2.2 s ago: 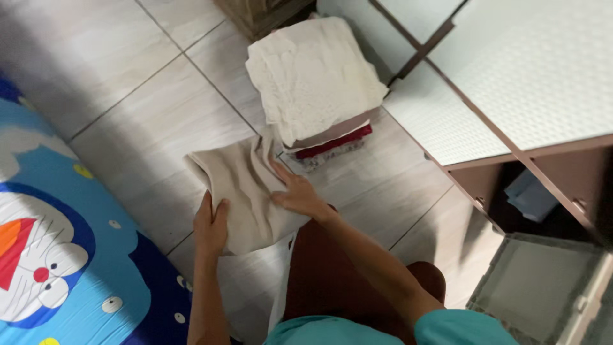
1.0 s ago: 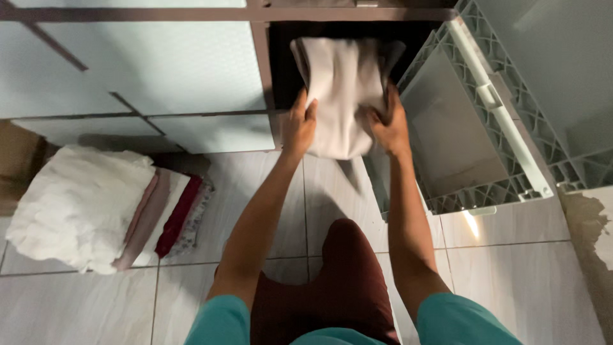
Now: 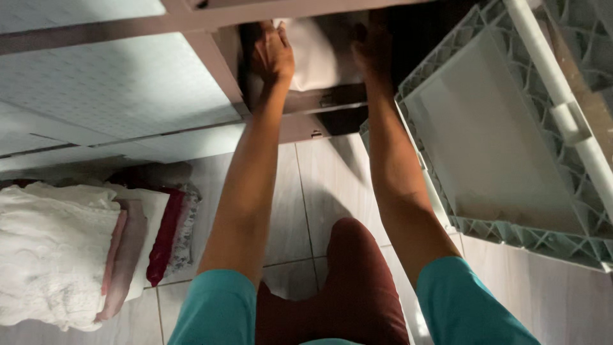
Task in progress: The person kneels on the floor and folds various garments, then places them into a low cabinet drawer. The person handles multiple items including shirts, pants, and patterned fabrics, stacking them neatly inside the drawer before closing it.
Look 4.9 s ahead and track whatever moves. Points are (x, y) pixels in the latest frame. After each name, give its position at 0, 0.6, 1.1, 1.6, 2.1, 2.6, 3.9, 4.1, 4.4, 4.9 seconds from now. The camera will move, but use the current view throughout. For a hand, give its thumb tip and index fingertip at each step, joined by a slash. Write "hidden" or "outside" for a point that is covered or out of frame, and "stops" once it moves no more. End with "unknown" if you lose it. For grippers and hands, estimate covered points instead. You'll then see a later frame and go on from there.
folded beige garment: (323, 53) (308, 34) (308, 33) (303, 55) stops
folded white textured garment: (50, 254) (50, 254) (50, 254) (50, 254) (50, 254) (50, 254) (23, 254) (28, 256) (10, 267) outside
left hand: (281, 25)/(266, 19) (297, 41)/(281, 7) (297, 40)/(287, 8) (288, 47)/(267, 19) (86, 289)/(95, 265) outside outside outside outside outside
right hand: (357, 28)/(365, 16) (328, 55)/(340, 19) (320, 50)/(335, 31) (311, 63)/(323, 43) (110, 259)/(115, 235) outside/(8, 232) outside outside outside outside

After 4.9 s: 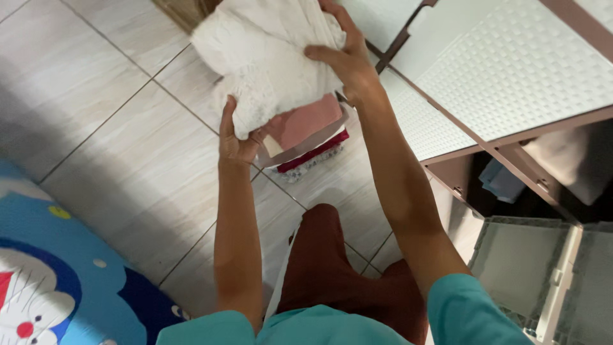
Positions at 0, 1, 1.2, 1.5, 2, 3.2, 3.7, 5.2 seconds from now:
folded white textured garment: (271, 56) (604, 214) outside outside (592, 154) outside (610, 154) (610, 154)
pink knit sweater with cream trim: (299, 120) (299, 120) (299, 120) (299, 120) (299, 120) (299, 120) (299, 120) (288, 99)
left hand: (234, 98)/(248, 91) (595, 226)/(606, 206) (608, 207)/(611, 195) outside (599, 137)/(604, 113) outside (427, 172)/(419, 161) (265, 120)/(271, 130)
right hand: (307, 59)/(315, 12) outside outside outside outside outside (510, 181)/(476, 169) (318, 104)/(330, 98)

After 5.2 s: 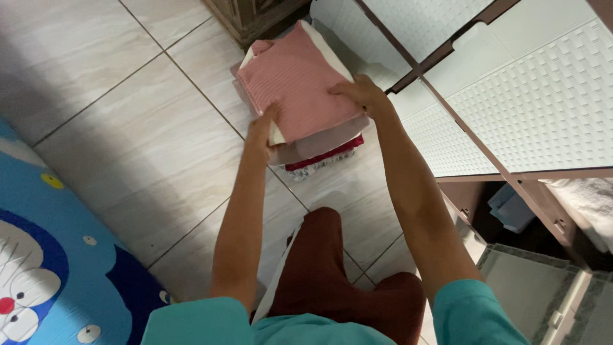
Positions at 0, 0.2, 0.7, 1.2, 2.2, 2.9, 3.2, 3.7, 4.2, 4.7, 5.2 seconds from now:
pink knit sweater with cream trim: (299, 86) (301, 92) (306, 74) (434, 173) (592, 201) (586, 187) (603, 193) (611, 181) (610, 186) stops
left hand: (272, 104)/(277, 116) (271, 94)/(269, 102) (288, 73)/(276, 52) (457, 183)/(454, 153) outside outside outside outside (525, 197)/(511, 181) (329, 170)/(335, 157) (275, 152)/(262, 156)
right hand: (331, 92)/(345, 88) (329, 95)/(340, 88) (350, 87)/(351, 48) (494, 229)/(521, 188) outside outside outside outside outside/(601, 212) (489, 178)/(441, 154) (364, 118)/(374, 112)

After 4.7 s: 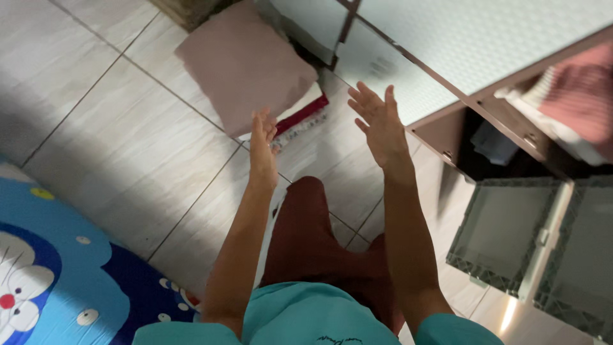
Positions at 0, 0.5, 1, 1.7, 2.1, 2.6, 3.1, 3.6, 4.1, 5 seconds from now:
folded mauve garment: (246, 69) (246, 69) (252, 73) (244, 75) (240, 76) (230, 56) (333, 107) (532, 165) (594, 114) (603, 105)
left hand: (255, 117)/(269, 110) (222, 122)/(217, 131) (218, 103)/(227, 119) (200, 69)/(207, 84) (200, 65)/(201, 71) (201, 68)/(193, 57) (316, 119)/(310, 93) (530, 169)/(534, 141) (610, 85)/(590, 57) outside
right hand: (393, 89)/(358, 82) (294, 70)/(310, 66) (280, 77)/(294, 69) (268, 63)/(275, 50) (235, 46)/(257, 43) (238, 41)/(245, 11) (369, 114)/(380, 88) (593, 202)/(608, 184) outside outside

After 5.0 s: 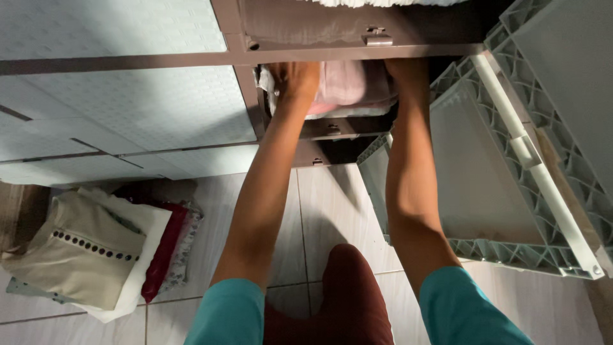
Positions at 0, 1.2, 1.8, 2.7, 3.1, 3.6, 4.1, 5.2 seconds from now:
folded mauve garment: (347, 81) (312, 77) stops
khaki buttoned top bundled with green dotted garment: (81, 251) (81, 251) (81, 251) (81, 251) (87, 259) (80, 262) (63, 268) (171, 261)
left hand: (313, 50)/(303, 43) (313, 153)/(305, 130) outside outside outside outside outside outside/(33, 325)
right hand: (386, 36)/(390, 27) (338, 97)/(346, 77) outside (30, 287)/(53, 267) (8, 303)/(36, 274) outside/(7, 287) outside (131, 319)/(103, 282)

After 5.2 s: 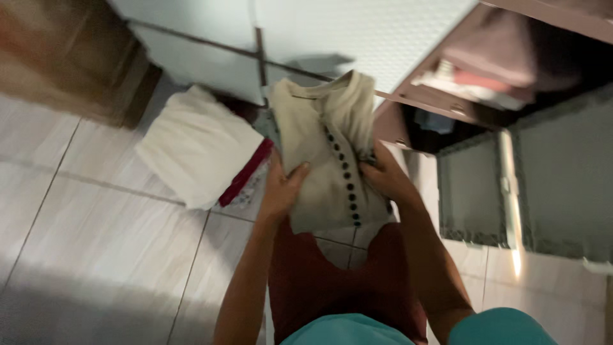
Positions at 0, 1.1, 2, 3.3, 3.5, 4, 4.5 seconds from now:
khaki buttoned top bundled with green dotted garment: (328, 153) (499, 67) (509, 41) (520, 33) (522, 26) (522, 26) hidden
left hand: (306, 163)/(286, 137) (519, 20)/(493, 1) (513, 21)/outside (522, 37)/(524, 10) (499, 75)/(494, 57) (308, 165)/(312, 155) (206, 205)/(215, 194)
right hand: (360, 162)/(357, 125) (576, 57)/(601, 25) (554, 52)/(574, 24) (526, 55)/(546, 34) (557, 63)/(574, 40) (430, 123)/(396, 114) (276, 134)/(259, 141)

